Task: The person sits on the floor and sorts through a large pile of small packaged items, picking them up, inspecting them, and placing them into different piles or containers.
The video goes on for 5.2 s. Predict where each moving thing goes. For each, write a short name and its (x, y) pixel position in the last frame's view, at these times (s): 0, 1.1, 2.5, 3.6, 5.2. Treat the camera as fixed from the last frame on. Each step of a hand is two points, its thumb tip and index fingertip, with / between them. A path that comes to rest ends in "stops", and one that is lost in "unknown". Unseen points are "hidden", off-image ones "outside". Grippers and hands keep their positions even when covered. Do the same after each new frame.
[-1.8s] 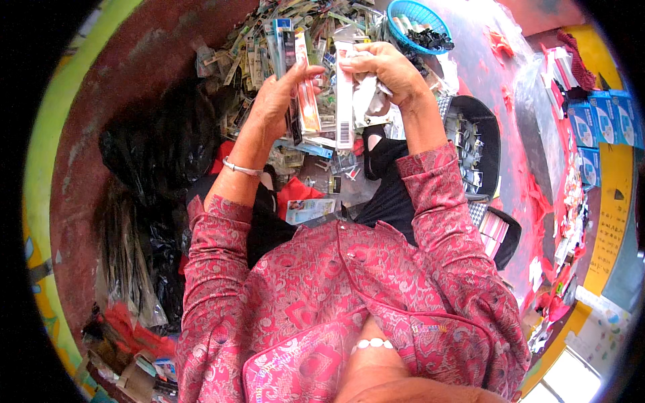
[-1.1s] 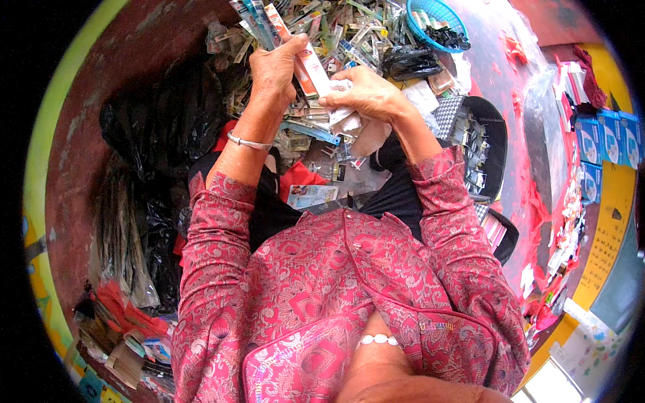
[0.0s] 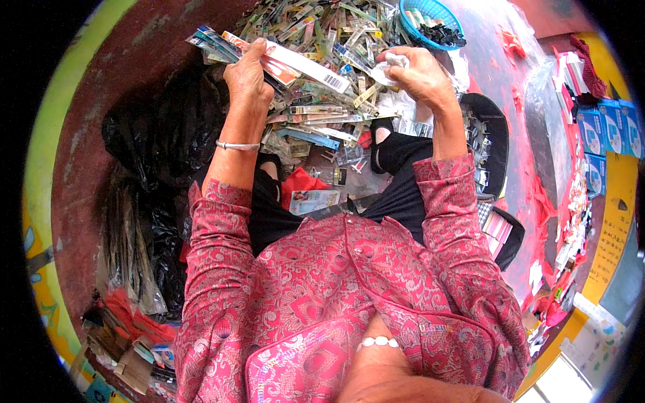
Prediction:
bunch of pen refill packets: (245, 58) (269, 49) (308, 55) (317, 71) (308, 72)
crumpled white cloth: (397, 89) (353, 102) (380, 82) (378, 83) (369, 108)
white refill packet with barcode: (302, 65) (323, 18) hidden hidden hidden
black and white refill packet: hidden hidden hidden (333, 84) (334, 98)
left hand: (262, 42)/(258, 43) (289, 46)/(295, 37) (328, 67)/(335, 63) (335, 76)/(339, 70) (328, 61)/(329, 66)
right hand: (385, 73)/(381, 65) (356, 55)/(352, 62) (358, 45)/(362, 60) (371, 32)/(371, 38) (329, 86)/(330, 87)

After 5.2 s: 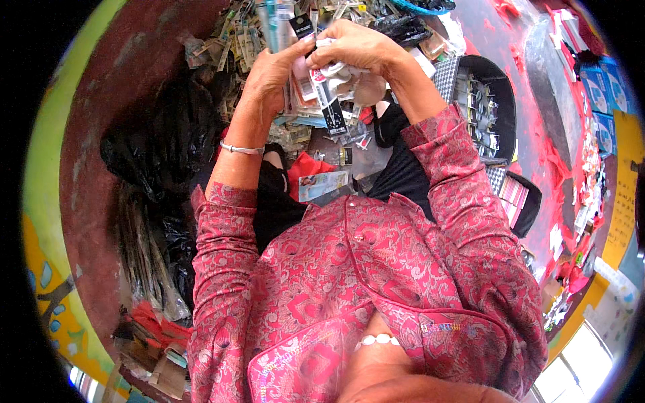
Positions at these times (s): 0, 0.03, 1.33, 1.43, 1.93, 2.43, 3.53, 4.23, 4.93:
bunch of pen refill packets: (288, 55) (284, 56) (252, 46) (259, 43) (276, 49) (315, 63) (293, 55) (285, 48) (308, 51)
crumpled white cloth: (358, 81) (356, 82) (371, 59) (355, 70) (374, 69) (363, 67) (383, 25) (355, 14) (381, 10)
black and white refill packet: (319, 77) (319, 77) (317, 4) (296, 25) hidden hidden hidden hidden hidden
blue-topped white refill packet: hidden hidden (239, 34) (244, 32) (267, 35) (319, 54) (314, 40) (300, 32) (321, 35)
teal refill packet: hidden hidden hidden hidden hidden (304, 41) (272, 36) (257, 33) (289, 37)
left hand: (307, 40)/(310, 45) (304, 39)/(305, 43) (275, 40)/(278, 23) (285, 42)/(289, 24) (303, 53)/(309, 37) (322, 50)/(338, 58) (310, 48)/(313, 42) (298, 35)/(300, 35) (316, 34)/(325, 33)
right hand: (311, 65)/(314, 66) (309, 67)/(315, 67) (339, 31)/(343, 43) (324, 45)/(333, 57) (331, 46)/(340, 58) (325, 25)/(335, 32) outside outside outside

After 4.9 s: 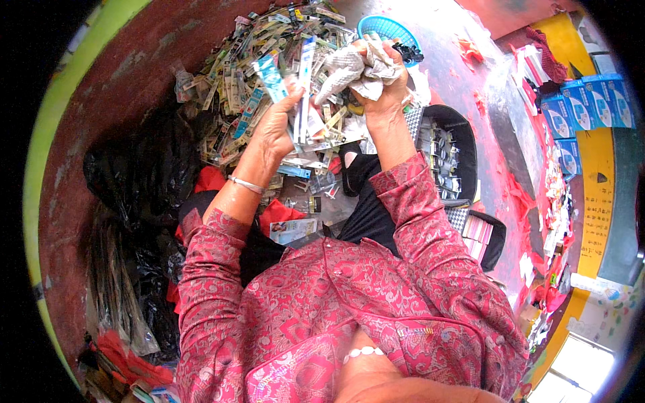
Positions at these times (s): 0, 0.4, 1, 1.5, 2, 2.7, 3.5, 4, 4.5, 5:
bunch of pen refill packets: (291, 103) (256, 80) (265, 75) (281, 87) (286, 94) (274, 95) (243, 85) (254, 94) (268, 97) (260, 91)
crumpled white cloth: (358, 69) (321, 75) (323, 110) (311, 73) (335, 67) (333, 87) (336, 144) (337, 118) (331, 138) (351, 89)
blue-topped white refill packet: (303, 89) (270, 60) (296, 73) (306, 93) (307, 103) (321, 70) (279, 109) (310, 70) (293, 101) (286, 94)
teal refill packet: (276, 88) (235, 65) (258, 62) (275, 71) (281, 76) (264, 77) (229, 67) (240, 76) (254, 77) (241, 82)
left hand: (299, 88)/(307, 87) (268, 68)/(273, 62) (287, 82)/(288, 80) (300, 94)/(302, 91) (304, 101)/(304, 101) (290, 84)/(293, 91) (258, 75)/(262, 77) (272, 85)/(276, 73) (287, 91)/(292, 71) (270, 82)/(275, 66)
right hand: (392, 45)/(367, 45) (366, 61)/(346, 48) (313, 87)/(306, 89) (313, 73)/(329, 78) (341, 58)/(340, 58) (324, 65)/(319, 64) (305, 141)/(301, 137) (318, 102)/(317, 105) (305, 124)/(307, 125) (336, 74)/(330, 73)

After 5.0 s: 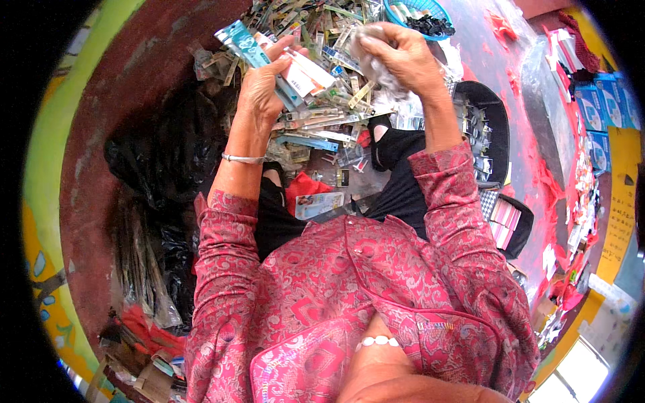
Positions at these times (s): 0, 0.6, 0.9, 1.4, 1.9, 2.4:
bunch of pen refill packets: (279, 66) (323, 80) (324, 81) (330, 90) (317, 83) (320, 78)
crumpled white cloth: (377, 62) (350, 64) (354, 69) (359, 74) (363, 71) (331, 54)
teal refill packet: (258, 58) (312, 58) (314, 64) (325, 64) (330, 61) hidden
left hand: (289, 57)/(294, 40) (334, 83)/(341, 73) (336, 80)/(341, 76) (337, 78)/(345, 84) (329, 76)/(337, 72) (335, 83)/(337, 77)
right hand: (359, 48)/(353, 46) (325, 43)/(338, 42) (336, 49)/(337, 52) (332, 52)/(341, 56) (341, 45)/(344, 45) (330, 51)/(333, 43)

